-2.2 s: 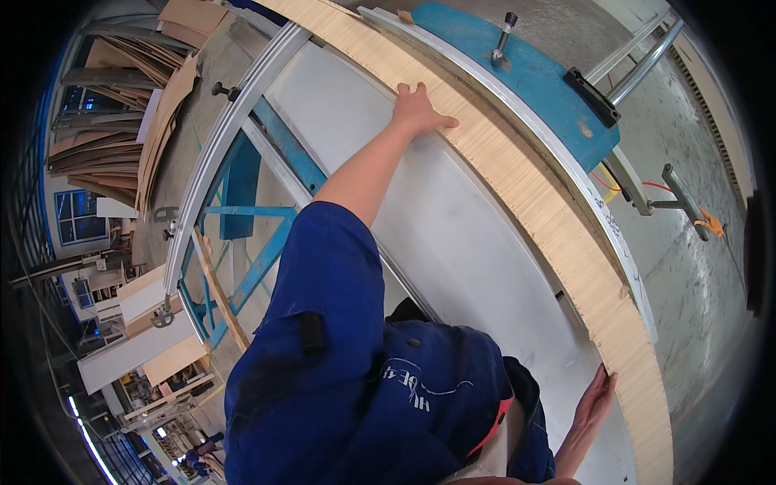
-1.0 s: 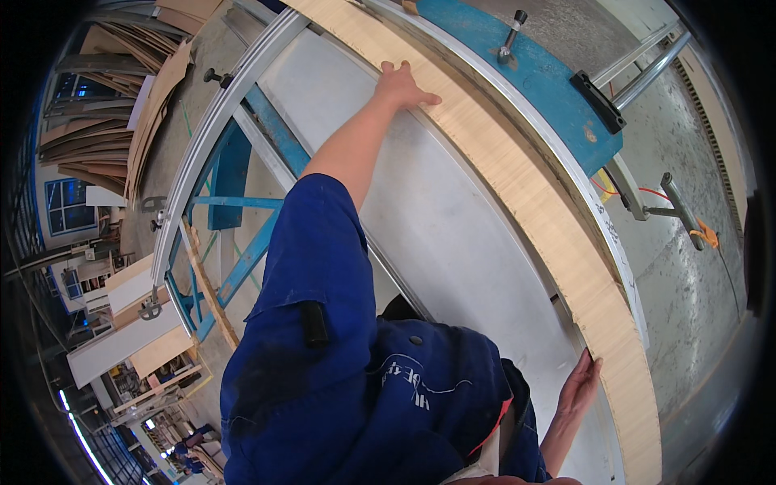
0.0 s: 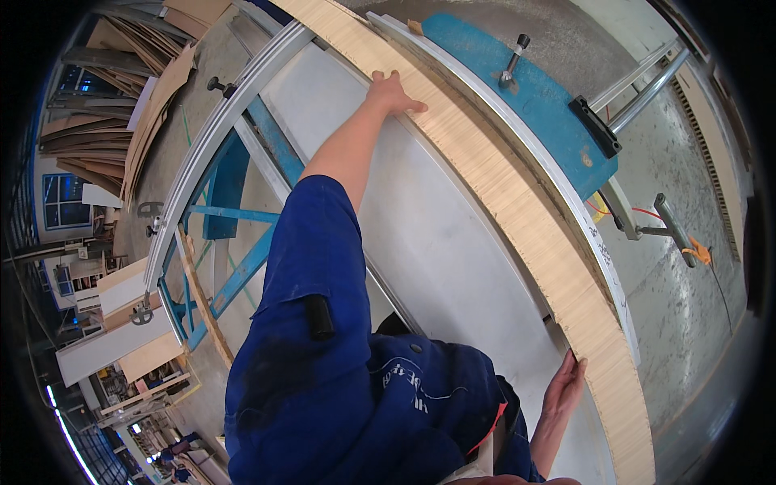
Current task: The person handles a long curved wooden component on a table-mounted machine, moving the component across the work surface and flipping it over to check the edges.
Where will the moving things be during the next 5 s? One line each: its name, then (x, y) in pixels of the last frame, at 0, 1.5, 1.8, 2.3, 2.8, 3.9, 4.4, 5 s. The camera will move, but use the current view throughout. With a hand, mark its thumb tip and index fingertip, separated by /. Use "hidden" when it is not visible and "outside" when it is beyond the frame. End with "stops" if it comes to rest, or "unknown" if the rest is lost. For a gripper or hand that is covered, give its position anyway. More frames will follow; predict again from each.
long light wooden board: (504, 182) (501, 181) (500, 180) (495, 176) (494, 169) (490, 171) (511, 202) (523, 247)
left hand: (423, 110)/(392, 74) (435, 127)/(410, 88) (436, 127)/(410, 87) (429, 120)/(404, 82) (420, 111)/(397, 74) (429, 116)/(401, 86) (433, 115)/(407, 83) (430, 123)/(404, 90)
right hand: (587, 363)/(583, 350) (583, 356)/(579, 343) (583, 355)/(578, 343) (579, 346)/(574, 334) (574, 334)/(569, 322) (570, 328)/(565, 315) (563, 322)/(557, 310) (600, 448)/(601, 423)

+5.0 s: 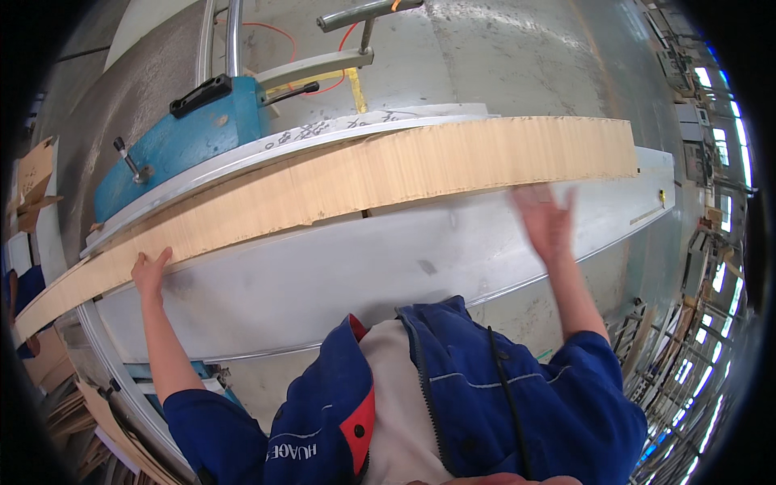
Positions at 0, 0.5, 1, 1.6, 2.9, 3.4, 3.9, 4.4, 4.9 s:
long light wooden board: (318, 190) (243, 199) (231, 202) (231, 206) (230, 212) (227, 210) (228, 207) stops
left hand: (169, 250)/(143, 255) (189, 229)/(153, 233) (183, 230)/(154, 238) (177, 236)/(150, 243) (163, 241)/(135, 244) (164, 236)/(139, 244) (162, 235)/(152, 244) (174, 232)/(163, 244) (197, 223)/(165, 242)
right hand: (572, 187)/(543, 172) (636, 145)/(630, 145) (618, 146)/(617, 148) (610, 144)/(604, 142) (598, 154)/(594, 149) stops

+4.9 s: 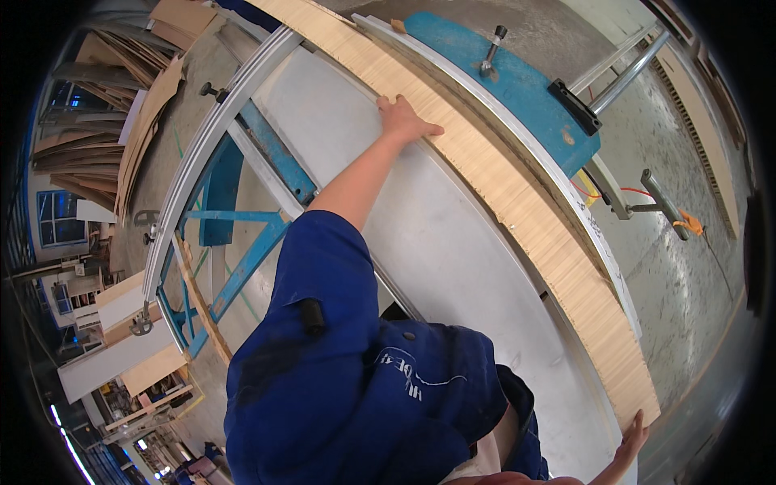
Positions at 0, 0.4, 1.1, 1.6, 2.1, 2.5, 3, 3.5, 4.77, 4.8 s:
long light wooden board: (478, 160) (474, 161) (485, 166) (490, 168) (498, 175) (502, 178) (499, 175) (497, 174) (490, 165) (502, 175)
left hand: (440, 131)/(398, 104) (439, 130)/(398, 102) (437, 123)/(395, 98) (434, 121)/(396, 96) (432, 116)/(393, 92) (433, 118)/(395, 92) (431, 115)/(397, 88) (441, 121)/(419, 114) unknown
right hand: (643, 412)/(642, 409) (643, 410)/(642, 406) (640, 408)/(641, 403) (639, 406)/(638, 403) (637, 405)/(636, 401) (636, 405)/(634, 402) (638, 407)/(638, 400) (639, 405)/(639, 397) (637, 399)/(639, 390) (637, 399)/(639, 390)

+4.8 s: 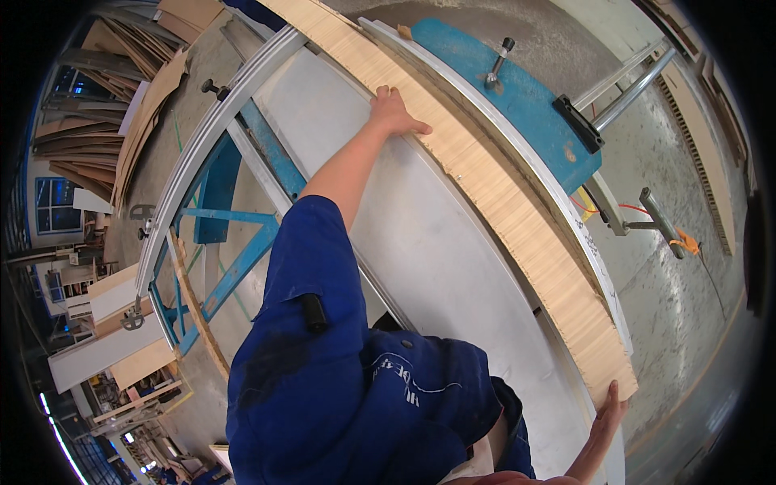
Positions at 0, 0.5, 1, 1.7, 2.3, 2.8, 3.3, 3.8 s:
left hand: (426, 131)/(392, 93) (424, 127)/(391, 89) (420, 123)/(388, 90) (416, 122)/(384, 84) (417, 119)/(404, 99) (439, 135)/(414, 118) (454, 165)/(421, 116) (447, 155)/(413, 108)

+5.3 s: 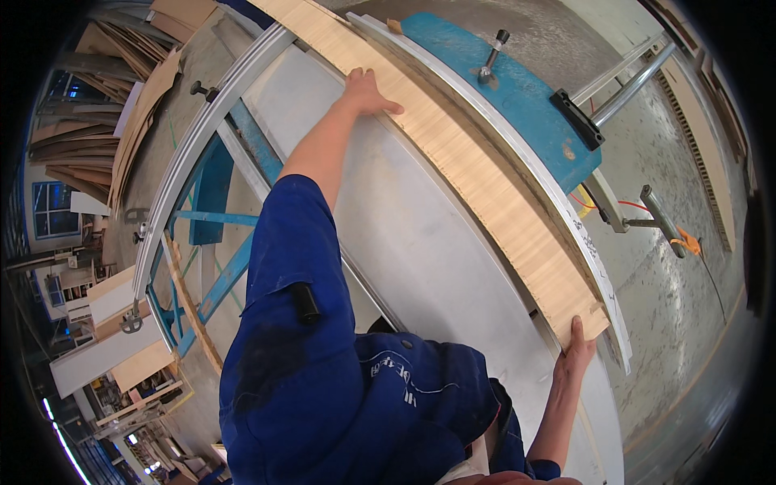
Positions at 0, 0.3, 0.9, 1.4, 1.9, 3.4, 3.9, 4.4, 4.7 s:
long light wooden board: (441, 133) (443, 132) (441, 135) (441, 135) (437, 130) (428, 118) (429, 114) (425, 109) (423, 108)
left hand: (397, 111)/(369, 76) (396, 110)/(367, 75) (397, 111)/(387, 87) (423, 125)/(398, 112) (433, 148)/(396, 98) (412, 114)/(375, 75) (407, 111)/(374, 70) (402, 105)/(369, 66) (399, 103)/(367, 64)
right hand: (579, 319)/(587, 311) (577, 317)/(584, 310) (577, 316)/(585, 309) (577, 316)/(586, 309) (577, 310)/(586, 304) (559, 272)/(569, 268) (557, 265)/(567, 261) (552, 256)/(562, 252) (549, 252)/(560, 249)

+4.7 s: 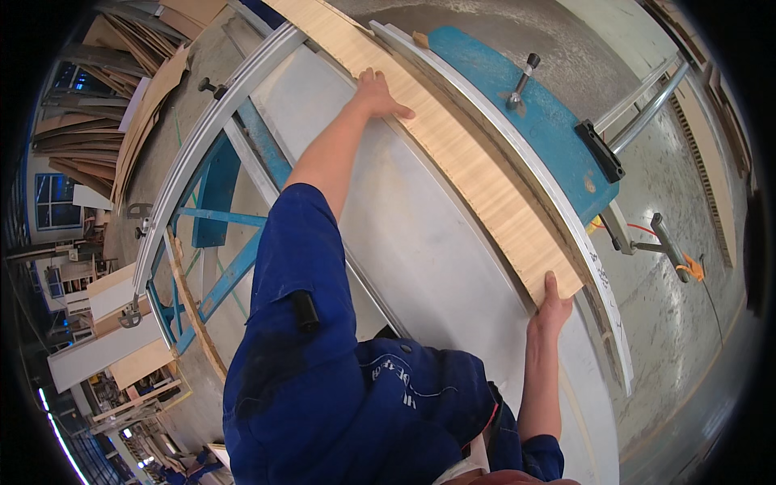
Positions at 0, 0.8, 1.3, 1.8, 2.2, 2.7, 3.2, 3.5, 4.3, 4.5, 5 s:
left hand: (408, 117)/(377, 74) (407, 115)/(399, 96) (434, 141)/(404, 107) (437, 147)/(405, 105) (434, 145)/(404, 106) (429, 139)/(401, 110) (426, 141)/(398, 111) (426, 141)/(398, 109) (415, 133)/(388, 102) (413, 131)/(387, 101) (410, 127)/(387, 98)
right hand: (551, 275)/(562, 271) (548, 267)/(559, 264) (548, 263)/(558, 261) (545, 262)/(556, 259) (542, 257)/(555, 255) (544, 264)/(568, 263) (512, 264)/(511, 242) (509, 260)/(506, 241) (497, 247)/(494, 231) (495, 244)/(492, 229) (490, 239)/(488, 224)

